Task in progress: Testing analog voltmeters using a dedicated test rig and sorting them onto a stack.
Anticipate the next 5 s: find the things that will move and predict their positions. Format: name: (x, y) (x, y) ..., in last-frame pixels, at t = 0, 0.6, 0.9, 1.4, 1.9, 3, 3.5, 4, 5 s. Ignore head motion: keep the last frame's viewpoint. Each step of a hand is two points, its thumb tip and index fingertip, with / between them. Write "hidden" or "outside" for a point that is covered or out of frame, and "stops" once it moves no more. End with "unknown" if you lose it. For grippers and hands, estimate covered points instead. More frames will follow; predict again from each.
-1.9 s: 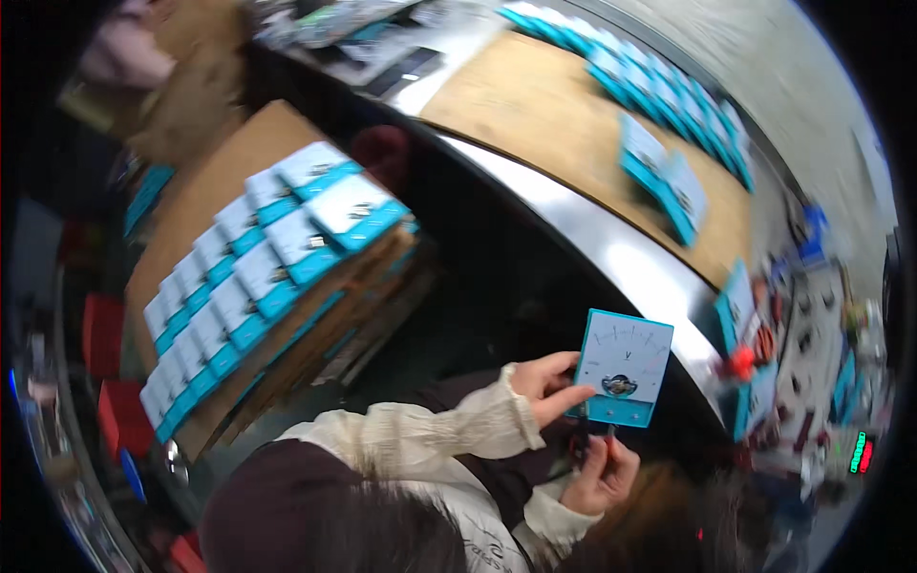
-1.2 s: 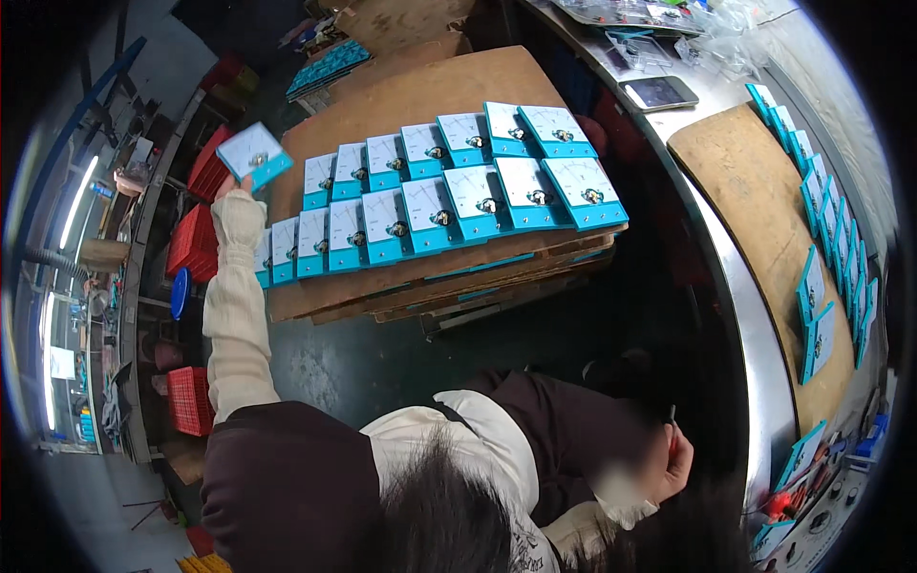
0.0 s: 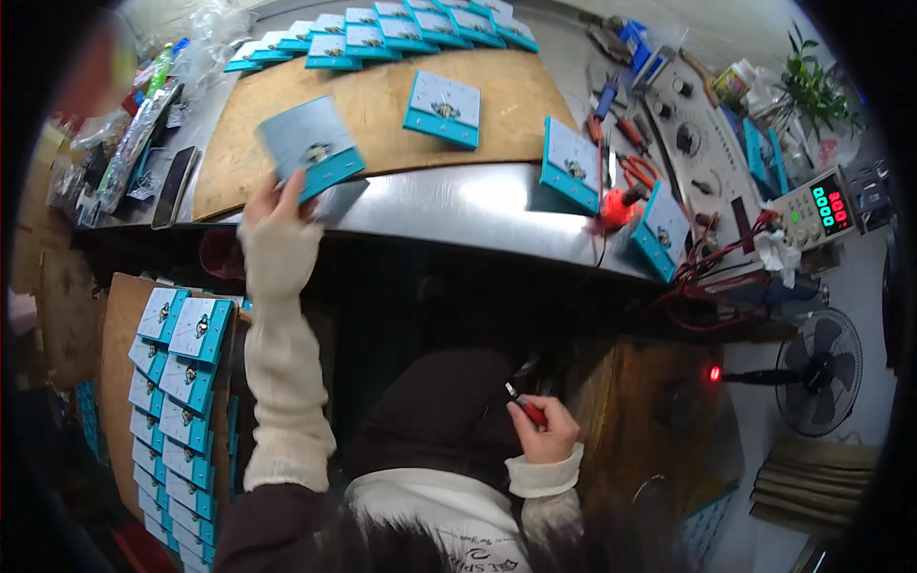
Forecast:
turquoise analog voltmeter: (311, 148) (408, 290) (447, 308) (458, 308) (479, 313) (671, 497) (671, 497) (670, 497) (426, 307)
red alligator clip test lead: (532, 411) (450, 394) (477, 401) (503, 382) (505, 374) hidden hidden hidden (461, 368)
black alligator clip test lead: (516, 395) (424, 369) (449, 382) (459, 379) (467, 378) hidden hidden hidden hidden
left hand: (310, 197)/(298, 172) (388, 322)/(379, 283) (419, 339)/(409, 295) (435, 336)/(432, 301) (453, 340)/(450, 303) (725, 488)/(744, 510) (701, 505)/(731, 533) (733, 478)/(763, 440) (413, 351)/(394, 300)
right hand: (512, 406)/(526, 399) (428, 382)/(440, 377) (445, 398)/(469, 383) (490, 383)/(510, 382) (491, 381)/(533, 354) (653, 484)/(670, 517) (652, 482)/(671, 515) (651, 483)/(671, 516) (450, 372)/(476, 339)

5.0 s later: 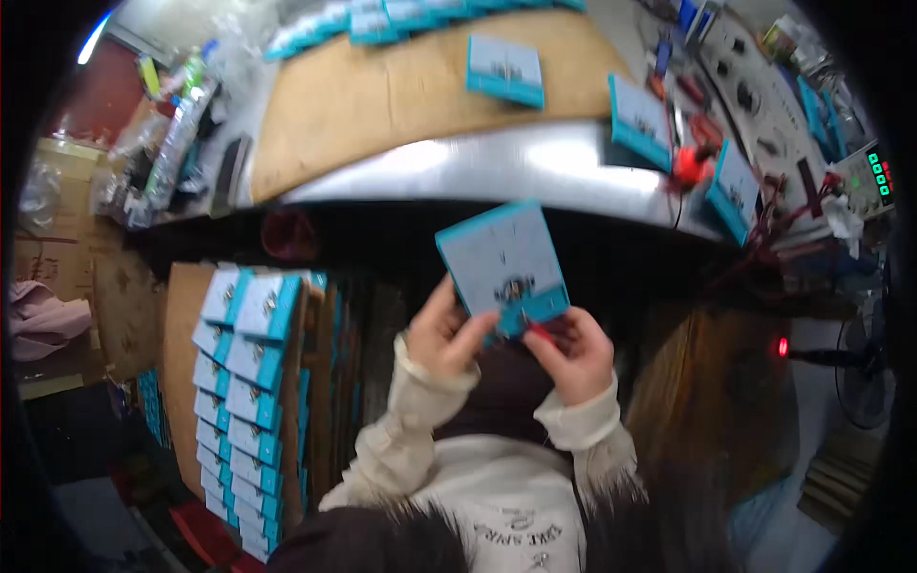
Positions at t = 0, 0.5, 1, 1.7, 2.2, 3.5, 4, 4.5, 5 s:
turquoise analog voltmeter: (504, 269) (545, 288) (572, 287) (576, 270) (156, 419) hidden hidden hidden hidden
turquoise analog voltmeter: (504, 70) (504, 70) (504, 70) (504, 70) (504, 70) (504, 69) (400, 219) (527, 246) (538, 255)
red alligator clip test lead: (542, 332) (564, 355) (589, 356) (645, 366) (551, 322) (590, 368) (602, 357) (550, 347) (589, 341)
black alligator clip test lead: hidden (530, 353) (556, 353) hidden hidden (578, 354) (587, 344) (530, 322) (533, 331)
left hand: (492, 315)/(471, 263) (523, 319)/(513, 273) (552, 320)/(544, 274) (556, 311)/(542, 267) (200, 453)/(181, 445) (457, 91)/(451, 57) (402, 248)/(394, 226) (510, 279)/(496, 237) (516, 283)/(506, 247)
right hand: (531, 336)/(556, 301) (555, 362)/(568, 350) (582, 364)/(595, 352) (627, 368)/(640, 361) (552, 331)/(554, 316) (577, 366)/(590, 357) (584, 350)/(598, 344) (534, 340)/(545, 331) (578, 345)/(595, 338)

